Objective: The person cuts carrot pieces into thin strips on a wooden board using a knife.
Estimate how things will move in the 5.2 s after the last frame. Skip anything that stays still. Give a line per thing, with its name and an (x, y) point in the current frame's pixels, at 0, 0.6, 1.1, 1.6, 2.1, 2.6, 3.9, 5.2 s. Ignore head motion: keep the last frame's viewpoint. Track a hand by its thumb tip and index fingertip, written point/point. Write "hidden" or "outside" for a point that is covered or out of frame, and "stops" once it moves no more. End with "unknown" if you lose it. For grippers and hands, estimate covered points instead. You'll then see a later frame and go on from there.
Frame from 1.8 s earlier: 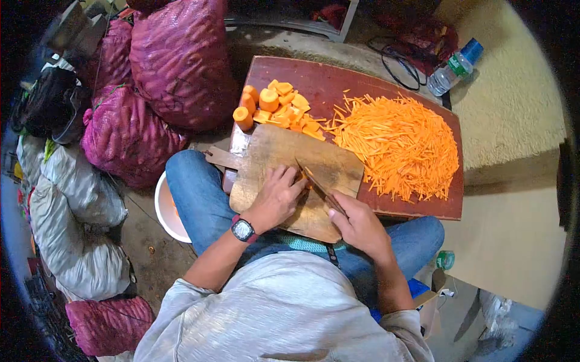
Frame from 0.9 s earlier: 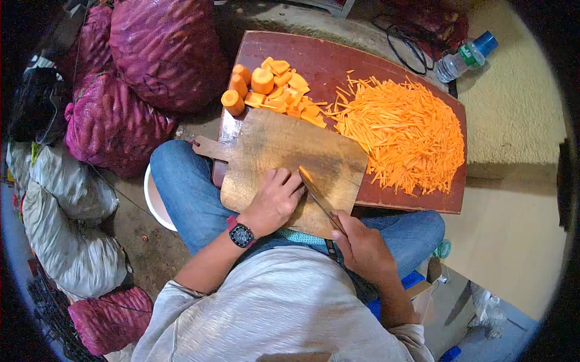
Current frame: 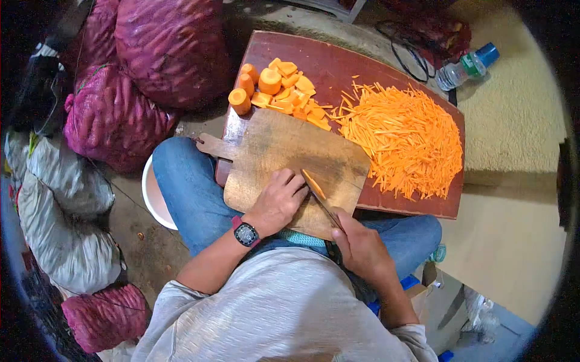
kitchen knife with wooden handle: (324, 205) (312, 188) (304, 182) (313, 194) (319, 204) (316, 200) (304, 186) (296, 182)
carrot piece cut into strips: (311, 183) (305, 177) (301, 172) (305, 177) (307, 181) (306, 179) (299, 171) (298, 170)
left hand: (300, 202)/(305, 189) (299, 203)/(304, 189) (300, 200)/(303, 187) (296, 200)/(302, 184) (296, 200)/(299, 187) (295, 201)/(297, 187) (296, 199)/(298, 184) (290, 201)/(291, 190)
right hand: (335, 232)/(335, 208) (323, 215)/(321, 197) (316, 206)/(314, 188) (323, 220)/(325, 205) (327, 230)/(331, 216) (325, 227)/(327, 209) (312, 213)/(314, 197) (306, 208)/(309, 190)

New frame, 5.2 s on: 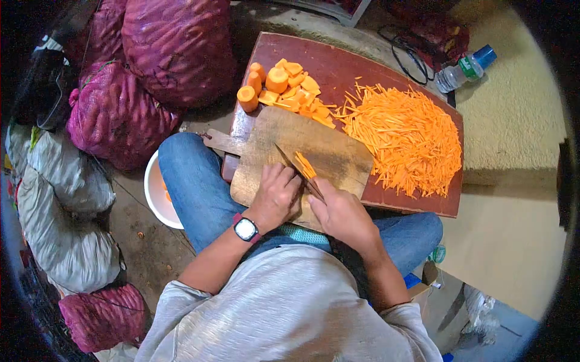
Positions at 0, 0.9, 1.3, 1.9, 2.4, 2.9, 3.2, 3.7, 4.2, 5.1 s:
kitchen knife with wooden handle: (303, 176) (308, 186) (305, 180) (318, 180) (412, 149) (348, 166) (336, 162) (337, 172) stops
left hand: (296, 196)/(297, 184) (296, 193)/(298, 182) (295, 193)/(297, 184) (279, 164)/(278, 165) (293, 170)/(291, 167) (312, 158)/(310, 149) (313, 151)/(312, 144) (312, 150)/(312, 141) (334, 129)/(339, 118) (327, 145)/(334, 132)
right hand: (312, 202)/(315, 184) (315, 207)/(319, 195) (314, 203)/(316, 188) (326, 205)/(329, 191) (400, 156)/(410, 141) (341, 197)/(343, 179) (339, 166)/(339, 155) (360, 151)/(355, 138) (344, 172)/(357, 134) (330, 92)/(341, 100)

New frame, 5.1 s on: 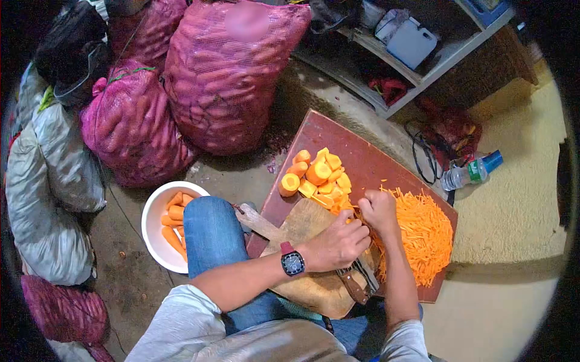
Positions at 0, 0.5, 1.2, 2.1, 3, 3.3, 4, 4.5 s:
handful of carrot slices: hidden hidden hidden (342, 206) (354, 210) (352, 227) (339, 261) (355, 263)
flat carrot slice: hidden (332, 161) (356, 188) (330, 250) (330, 250) (330, 250) hidden hidden
left hand: (353, 250)/(363, 241) (355, 253)/(357, 246) (354, 252)/(354, 247) (339, 175)/(339, 169) (336, 176)/(336, 170) (337, 182)/(337, 176) (339, 188)/(341, 181) (344, 188)/(347, 182)
right hand: (363, 197)/(369, 205) (337, 169)/(331, 150) (353, 194)/(349, 183) (346, 223)/(345, 212) (350, 207)/(353, 199) (352, 226)/(355, 217) (345, 257)/(344, 248) (342, 203)/(342, 194)

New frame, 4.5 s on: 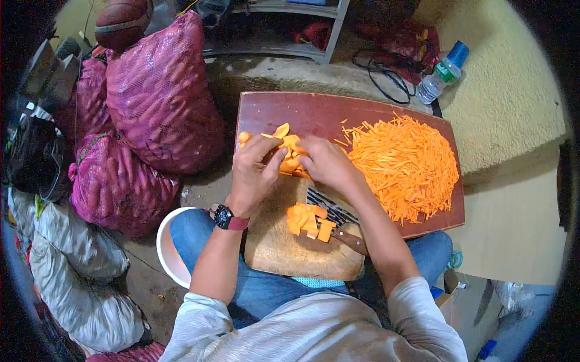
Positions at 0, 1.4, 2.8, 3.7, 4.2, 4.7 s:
kitchen knife with wooden handle: (335, 219) (342, 224) (337, 213) (347, 197) (358, 199) (346, 222)
left hand: (283, 149)/(281, 142) (309, 201)/(314, 192) (321, 223)/(321, 204) (291, 191)/(299, 176) (296, 197)/(303, 182) (296, 192)/(299, 182)
right hand: (301, 163)/(300, 155) (347, 230)/(345, 217) (348, 231)/(342, 211) (361, 221)/(356, 203) (373, 224)/(371, 207) (359, 247)/(361, 228)

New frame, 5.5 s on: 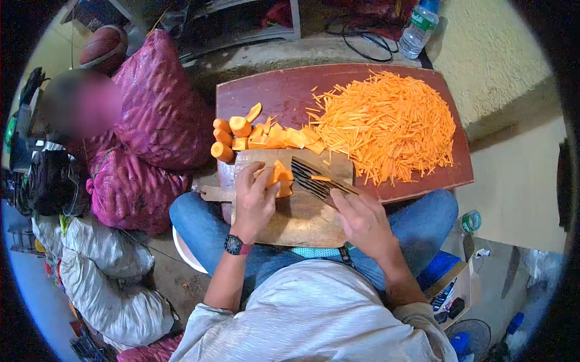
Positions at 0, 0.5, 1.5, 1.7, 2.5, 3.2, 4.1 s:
kitchen knife with wooden handle: (324, 184) (342, 185) (341, 181) (359, 157) (339, 185) stops
handful of carrot slices: (279, 179) (265, 189) (265, 189) (265, 189) (265, 189) (268, 183) (280, 176)
left hand: (279, 188)/(274, 168) (317, 172)/(320, 166) (293, 142)/(296, 132) (289, 145)/(294, 131) (291, 143)/(288, 127) (274, 179)/(271, 168) (285, 174)/(293, 156)
right hand: (341, 215)/(336, 190) (342, 211)/(330, 189) (360, 201)/(360, 187) (370, 180)/(372, 168) (352, 207)/(348, 189) stops

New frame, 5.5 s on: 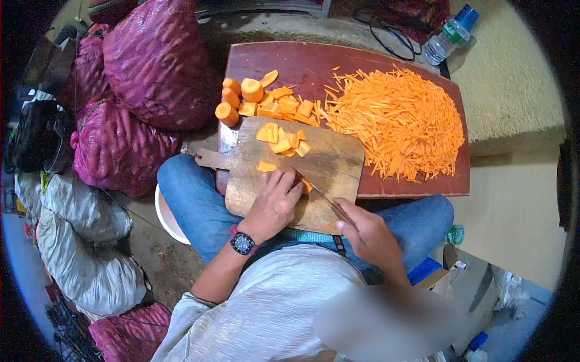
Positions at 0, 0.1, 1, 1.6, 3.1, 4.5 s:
kitchen knife with wooden handle: (326, 199) (324, 200) (308, 190) (313, 198) (305, 194) (307, 197)
right hand: (341, 223)/(338, 201) (339, 227)/(337, 203) (327, 224)/(325, 200) (331, 230)/(327, 208) (325, 224)/(320, 199) (328, 226)/(322, 203)

